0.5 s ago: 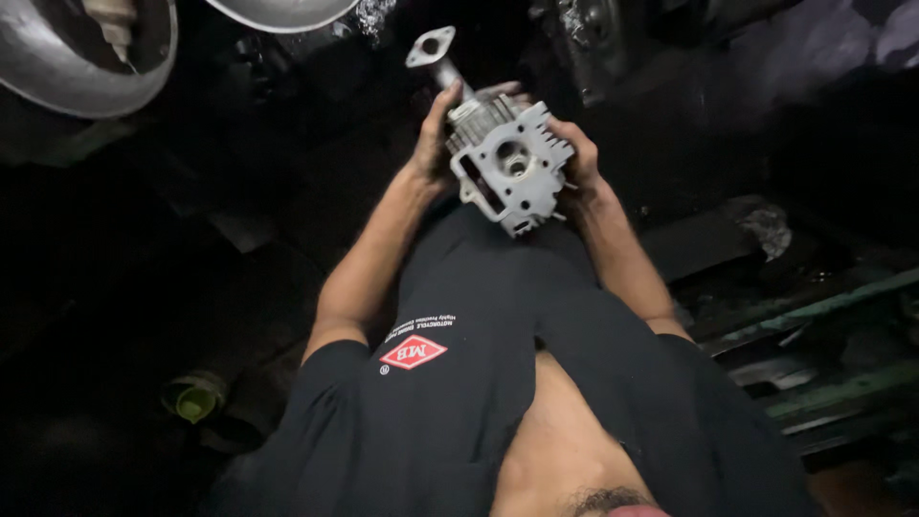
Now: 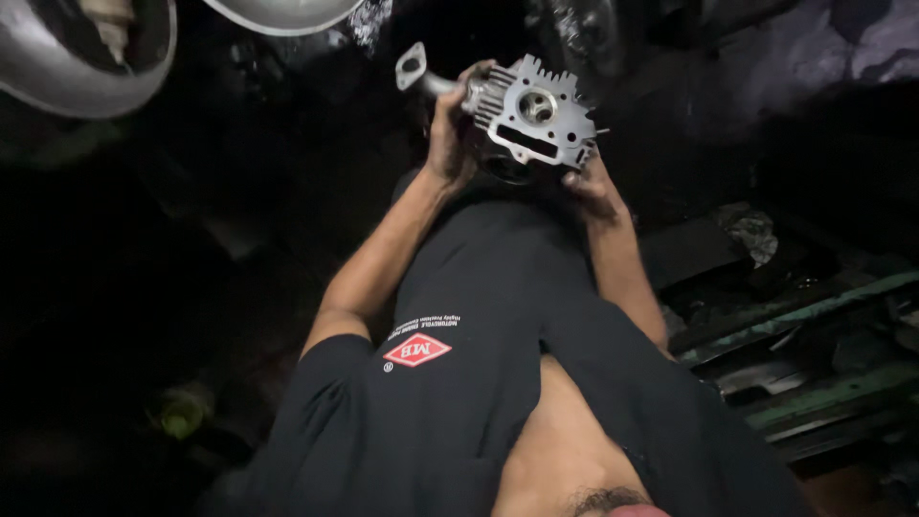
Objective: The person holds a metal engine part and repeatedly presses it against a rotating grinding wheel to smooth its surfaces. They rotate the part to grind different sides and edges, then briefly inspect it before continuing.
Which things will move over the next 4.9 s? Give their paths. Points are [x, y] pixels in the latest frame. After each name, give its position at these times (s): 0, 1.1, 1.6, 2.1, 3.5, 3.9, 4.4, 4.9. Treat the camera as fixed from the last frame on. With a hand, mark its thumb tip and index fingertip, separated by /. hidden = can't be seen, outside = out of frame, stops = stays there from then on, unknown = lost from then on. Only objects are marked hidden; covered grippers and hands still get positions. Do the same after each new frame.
silver finned cylinder head with intake pipe: [528, 115] [563, 118] [567, 192] [449, 128] [574, 126] [592, 135] [512, 162] [554, 134]
left hand: [462, 89]/[494, 67] [560, 124]/[550, 56] [490, 190]/[521, 139] [397, 83]/[450, 45] [564, 128]/[549, 72] [578, 147]/[566, 80] [458, 96]/[525, 95] [505, 154]/[507, 91]
right hand: [562, 180]/[562, 115] [634, 137]/[596, 114] [615, 232]/[611, 155] [502, 141]/[513, 78] [625, 137]/[593, 120] [636, 146]/[603, 131] [568, 148]/[535, 116] [591, 179]/[574, 140]

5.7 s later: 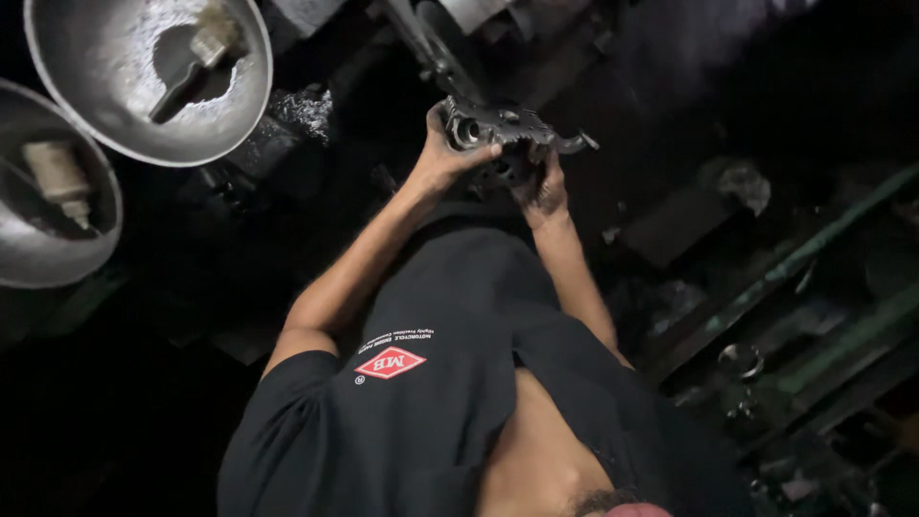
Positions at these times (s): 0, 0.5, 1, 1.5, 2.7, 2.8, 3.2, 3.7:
silver finned cylinder head with intake pipe: [505, 138] [535, 151] [479, 134] [593, 192] [518, 249] [528, 255] [587, 298] [605, 352]
left hand: [499, 151]/[452, 96] [512, 196]/[475, 119] [469, 180]/[417, 119] [540, 238]/[542, 133] [464, 279]/[498, 178] [469, 282]/[506, 179] [520, 324]/[570, 226] [584, 383]/[658, 316]
right hand: [552, 146]/[525, 131] [572, 174]/[560, 170] [531, 140]/[511, 133] [626, 233]/[644, 176] [518, 295]/[578, 228] [529, 294]/[590, 232] [568, 330]/[611, 293] [558, 379]/[586, 365]

